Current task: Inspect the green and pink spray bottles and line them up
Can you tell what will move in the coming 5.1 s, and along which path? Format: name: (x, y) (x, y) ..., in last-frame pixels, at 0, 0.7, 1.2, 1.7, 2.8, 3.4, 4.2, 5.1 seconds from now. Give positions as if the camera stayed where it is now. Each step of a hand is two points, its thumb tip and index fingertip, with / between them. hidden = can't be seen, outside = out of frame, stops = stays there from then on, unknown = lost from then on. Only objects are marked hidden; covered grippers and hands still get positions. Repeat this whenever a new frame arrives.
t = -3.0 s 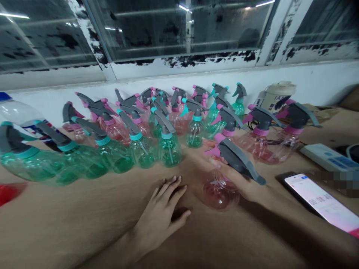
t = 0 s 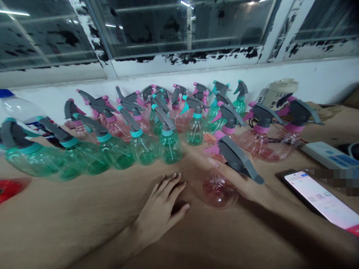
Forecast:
pink spray bottle with grey trigger: (224, 176) (225, 179) (222, 179) (221, 182) (195, 139) stops
pink spray bottle with grey trigger: (228, 129) (228, 129) (228, 129) (228, 129) (228, 129) (228, 129) (241, 176) (255, 208)
right hand: (212, 162)/(223, 166) (213, 160)/(218, 167) (202, 181)/(205, 154) (220, 192)/(219, 159) (190, 142)/(199, 124) (234, 142)/(236, 139) (238, 177)/(242, 165) (234, 173)/(228, 168)

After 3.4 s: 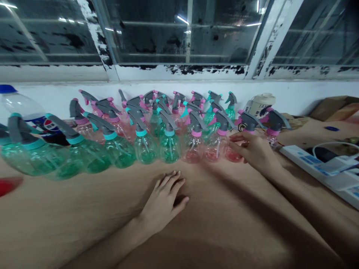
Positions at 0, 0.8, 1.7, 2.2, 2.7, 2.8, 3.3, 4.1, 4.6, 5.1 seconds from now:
pink spray bottle with grey trigger: (218, 139) (231, 163) (238, 178) (211, 177) (214, 176) (216, 176) (218, 175) stops
right hand: (227, 142)/(228, 140) (231, 170)/(234, 161) (228, 165)/(223, 162) (204, 164)/(199, 162) (206, 162)/(203, 164) (207, 162)/(205, 164) (207, 165)/(204, 164) (212, 159)/(213, 165) (208, 161)/(214, 163) (209, 161)/(214, 165)

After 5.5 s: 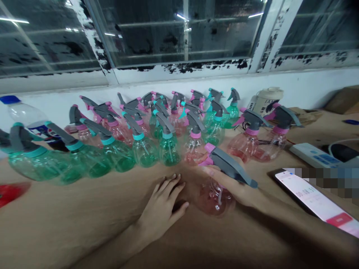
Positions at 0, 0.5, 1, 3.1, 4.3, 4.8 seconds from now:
pink spray bottle with grey trigger: (219, 183) (219, 183) (220, 184) (237, 181) (220, 140) (240, 180)
right hand: (206, 170)/(203, 169) (206, 168)/(205, 173) (207, 167)/(213, 172) (224, 164)/(226, 160) (214, 131)/(215, 128) (226, 169)/(225, 171)

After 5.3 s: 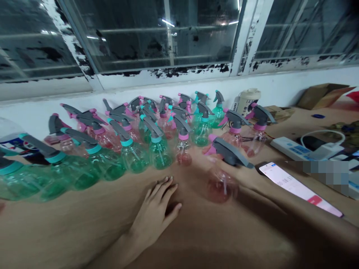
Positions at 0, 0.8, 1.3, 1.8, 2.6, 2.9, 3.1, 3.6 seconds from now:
pink spray bottle with grey trigger: (224, 170) (207, 138) stops
pink spray bottle with grey trigger: (233, 134) (233, 134) (233, 134) (229, 150) (219, 191) (214, 188) stops
left hand: (178, 204)/(178, 187) (179, 204)/(178, 187) (178, 204)/(177, 186) (178, 203)/(177, 187) (205, 227)/(192, 186) (223, 217)/(206, 173) stops
right hand: (209, 160)/(210, 158) (201, 128)/(203, 122) (241, 139)/(241, 142) unknown

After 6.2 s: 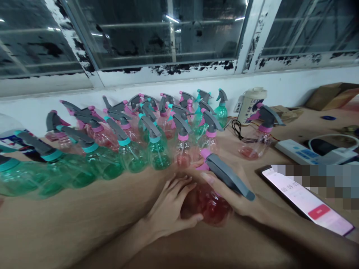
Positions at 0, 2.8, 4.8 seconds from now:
left hand: (201, 220)/(198, 187) (202, 212)/(198, 183) (200, 208)/(196, 191)
right hand: (205, 177)/(200, 173) (205, 170)/(209, 173) (203, 197)/(208, 192)

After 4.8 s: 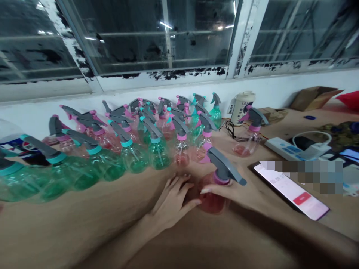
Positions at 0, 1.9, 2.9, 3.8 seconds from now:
pink spray bottle with grey trigger: (218, 184) (225, 135) stops
pink spray bottle with grey trigger: (250, 133) (250, 133) (259, 127) (250, 133)
left hand: (200, 202)/(196, 187) (196, 195)/(194, 184) (194, 192)/(193, 175) (195, 193)/(193, 177)
right hand: (203, 188)/(206, 185) (227, 135)/(236, 125) (256, 122)/(257, 127) (244, 127)/(247, 132)

